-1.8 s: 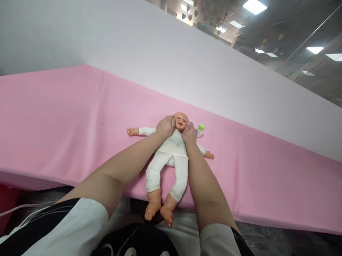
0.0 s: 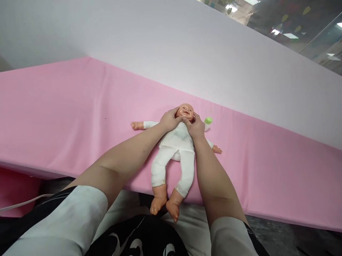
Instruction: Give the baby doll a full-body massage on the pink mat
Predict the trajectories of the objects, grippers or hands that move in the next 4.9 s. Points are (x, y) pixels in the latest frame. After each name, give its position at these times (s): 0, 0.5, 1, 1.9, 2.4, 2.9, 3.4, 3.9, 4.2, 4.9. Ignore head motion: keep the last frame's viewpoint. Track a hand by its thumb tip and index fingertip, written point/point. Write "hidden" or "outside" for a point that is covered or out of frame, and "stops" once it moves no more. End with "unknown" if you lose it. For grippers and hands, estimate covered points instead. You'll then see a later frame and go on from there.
left hand: (184, 117)/(184, 109) (182, 114)/(181, 107) (183, 117)/(181, 108) (181, 112)/(181, 107) (183, 116)/(180, 107) (182, 113)/(182, 108) (183, 116)/(180, 108) (181, 112)/(181, 108) (184, 119)/(180, 108) (180, 111)/(180, 108)
right hand: (183, 118)/(192, 112) (190, 115)/(192, 112) (186, 117)/(192, 113) (191, 115)/(192, 113) (187, 116)/(192, 112) (190, 115)/(193, 112) (185, 117)/(194, 112) (193, 115)/(194, 112) (183, 118)/(193, 111) (194, 115)/(193, 112)

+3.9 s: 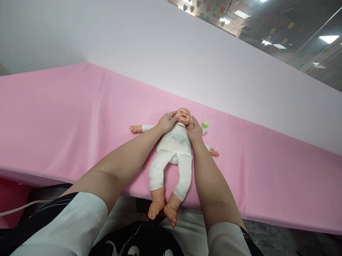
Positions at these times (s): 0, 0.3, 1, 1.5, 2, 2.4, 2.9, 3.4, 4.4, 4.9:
left hand: (179, 116)/(179, 112) (181, 123)/(178, 113) (177, 116)/(178, 112) (181, 122)/(178, 113) (174, 115)/(177, 112) (176, 115)/(178, 110) unknown
right hand: (190, 120)/(191, 116) (181, 123)/(191, 115) (191, 119)/(191, 116) (181, 122)/(189, 118) (190, 119)/(190, 117) (195, 123)/(193, 121) (200, 128)/(203, 119) (197, 129)/(200, 120) (160, 151)/(159, 131) (166, 143)/(173, 123)

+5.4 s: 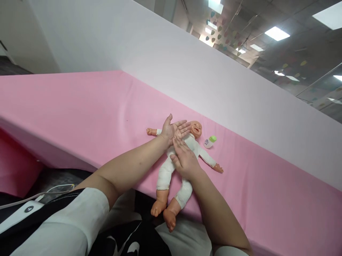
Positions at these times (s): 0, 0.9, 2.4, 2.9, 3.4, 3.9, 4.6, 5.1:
left hand: (172, 114)/(186, 120) (173, 114)/(187, 121) (181, 139)/(180, 141) (181, 137)/(179, 140) (182, 138)/(181, 138) (189, 175)/(200, 175) (186, 146)/(189, 137) (182, 140)/(183, 136)
right hand: (170, 155)/(171, 137) (170, 155)/(178, 136) (180, 159)/(178, 149) (169, 183)/(165, 161) (193, 148)/(193, 139) (198, 151)/(193, 145) (199, 151)/(195, 142) (178, 170)/(173, 160)

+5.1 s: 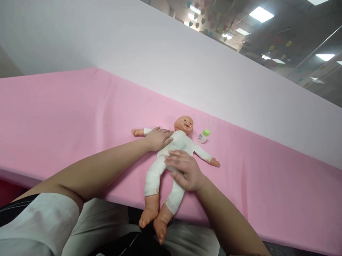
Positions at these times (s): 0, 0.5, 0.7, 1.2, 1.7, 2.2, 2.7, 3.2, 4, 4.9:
left hand: (173, 138)/(174, 133) (174, 141)/(175, 134) (174, 140)/(175, 133) (185, 177)/(195, 174) (181, 151)/(185, 137) (174, 138)/(173, 134) (174, 140)/(173, 134) (183, 155)/(188, 147) (183, 154)/(187, 142) (174, 140)/(175, 132)
right hand: (171, 174)/(164, 164) (178, 153)/(176, 141) (190, 145)/(189, 137) (195, 152)/(188, 140) (194, 151)/(187, 139) (168, 179)/(164, 154) (176, 157)/(176, 141) (191, 147)/(190, 142) (191, 147)/(190, 139) (171, 166)/(171, 145)

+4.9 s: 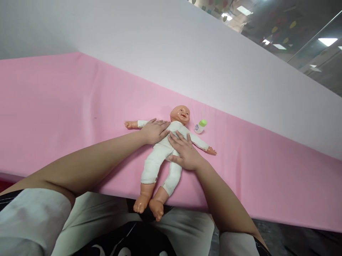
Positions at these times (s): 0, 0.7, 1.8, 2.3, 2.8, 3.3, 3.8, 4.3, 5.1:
left hand: (170, 131)/(171, 123) (173, 134)/(176, 127) (150, 118)/(144, 114) (141, 112)/(140, 109) (141, 111)/(141, 109) (140, 109)/(141, 109) (141, 111)/(141, 107) (138, 108)/(139, 106) (141, 108)/(140, 109)
right hand: (167, 157)/(166, 137) (191, 137)/(190, 131) (206, 139)/(214, 139) (208, 136)/(209, 136) (208, 137)/(210, 137) (210, 135)/(210, 138) (209, 137)/(212, 137) (215, 134)/(213, 136) (210, 133)/(211, 139)

